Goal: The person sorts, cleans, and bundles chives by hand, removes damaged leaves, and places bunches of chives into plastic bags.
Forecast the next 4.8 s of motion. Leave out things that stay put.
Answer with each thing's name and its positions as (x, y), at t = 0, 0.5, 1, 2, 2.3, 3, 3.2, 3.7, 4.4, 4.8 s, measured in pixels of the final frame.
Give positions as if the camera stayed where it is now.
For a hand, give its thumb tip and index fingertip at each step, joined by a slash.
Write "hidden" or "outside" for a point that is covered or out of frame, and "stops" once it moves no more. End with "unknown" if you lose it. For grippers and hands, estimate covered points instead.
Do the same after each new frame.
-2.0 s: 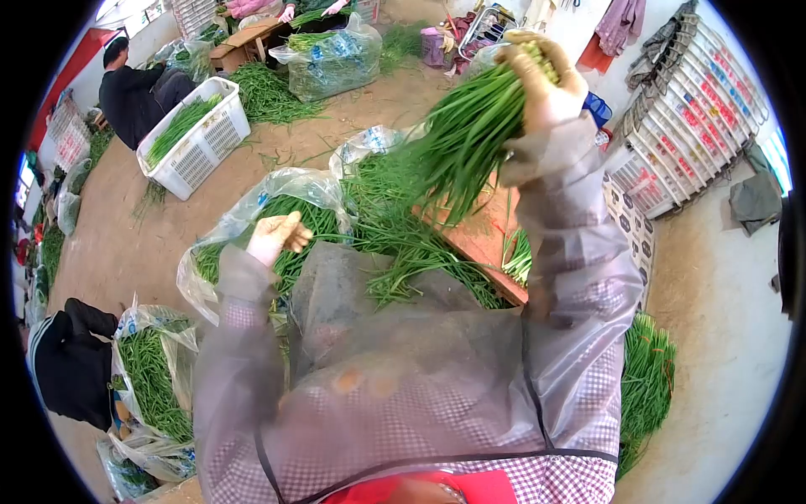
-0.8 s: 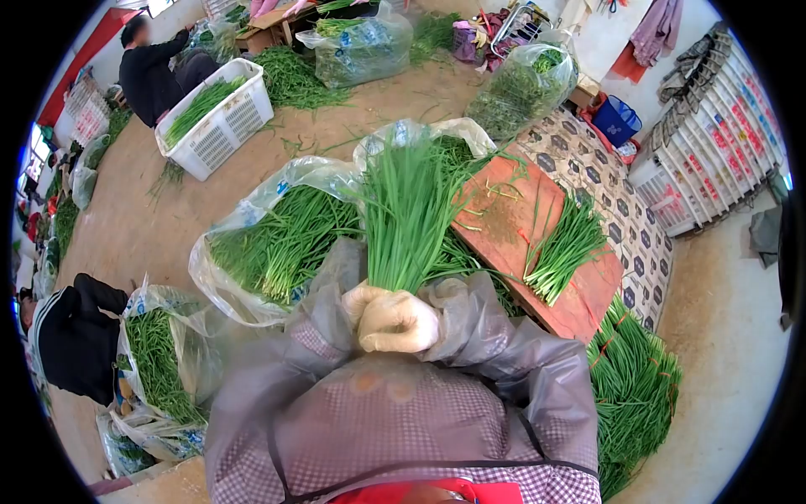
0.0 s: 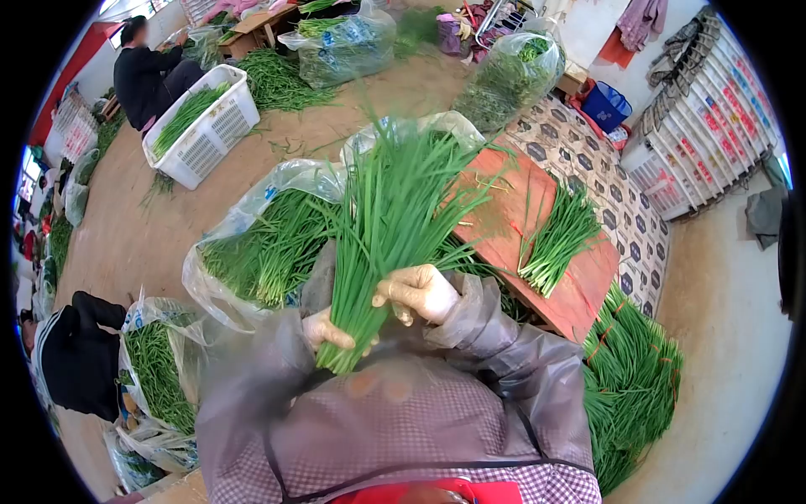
large bunch of long green chives: (384, 239) (393, 261) (394, 267) (387, 241) (409, 257) (536, 193) (539, 165) (612, 206) (576, 235) (570, 237)
left hand: (353, 341)/(375, 333) (362, 363)/(384, 334) (374, 361)/(394, 329) (378, 316)/(398, 288) (398, 345)/(420, 314) (513, 283)/(516, 193) (512, 231)/(519, 193) (609, 224)/(607, 165) (567, 264)/(542, 234) (561, 284)/(542, 233)
right hand: (384, 286)/(381, 303) (501, 244)/(495, 255) (384, 257)/(393, 240) (394, 263)/(379, 249) (418, 279)/(385, 261) (505, 250)/(511, 200) (510, 227)/(521, 187) (626, 192)/(614, 182) (579, 235)/(588, 234) (578, 247)/(594, 247)

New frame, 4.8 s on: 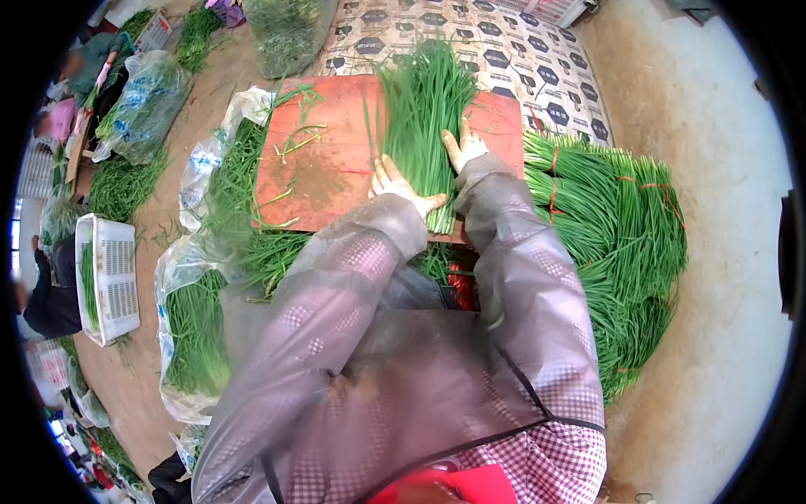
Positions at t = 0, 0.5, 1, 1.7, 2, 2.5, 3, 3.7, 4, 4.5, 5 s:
large bunch of long green chives: (423, 132) (433, 136) (420, 131) (420, 132) (420, 132) (421, 124) (412, 125) (398, 140) (393, 128) stops
handful of chives with pale stems: hidden hidden hidden hidden hidden hidden hidden hidden hidden (211, 349) (188, 324)
right hand: (443, 135)/(470, 117) (467, 191)/(469, 191) (452, 187)/(450, 190) (439, 208)/(439, 212) (440, 210)/(433, 211) (357, 217)/(354, 207) (376, 167)/(362, 152) (361, 165)/(356, 150) (196, 318)/(197, 315) (210, 357)/(223, 356) (193, 334)/(207, 340)

